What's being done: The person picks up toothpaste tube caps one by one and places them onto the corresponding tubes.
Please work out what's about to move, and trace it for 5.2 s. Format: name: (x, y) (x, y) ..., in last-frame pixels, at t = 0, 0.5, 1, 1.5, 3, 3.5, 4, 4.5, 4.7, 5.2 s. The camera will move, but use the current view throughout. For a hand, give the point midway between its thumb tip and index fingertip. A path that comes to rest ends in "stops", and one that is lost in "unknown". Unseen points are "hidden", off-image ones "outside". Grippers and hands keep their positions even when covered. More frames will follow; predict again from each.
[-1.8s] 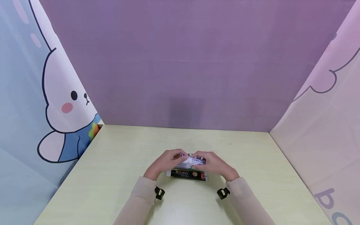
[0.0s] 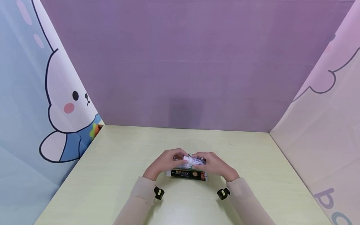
white and green toothpaste tube: (199, 161) (199, 161) (198, 160) (195, 157) (189, 147) (188, 146) (186, 148) stops
small white toothpaste cap: (185, 159) (185, 158) (184, 156) (179, 153) (173, 144) (172, 144) (172, 146) stops
left hand: (187, 160) (187, 159) (186, 157) (180, 153) (173, 144) (172, 144) (171, 145) stops
right hand: (191, 163) (191, 163) (193, 162) (198, 162) (197, 150) stops

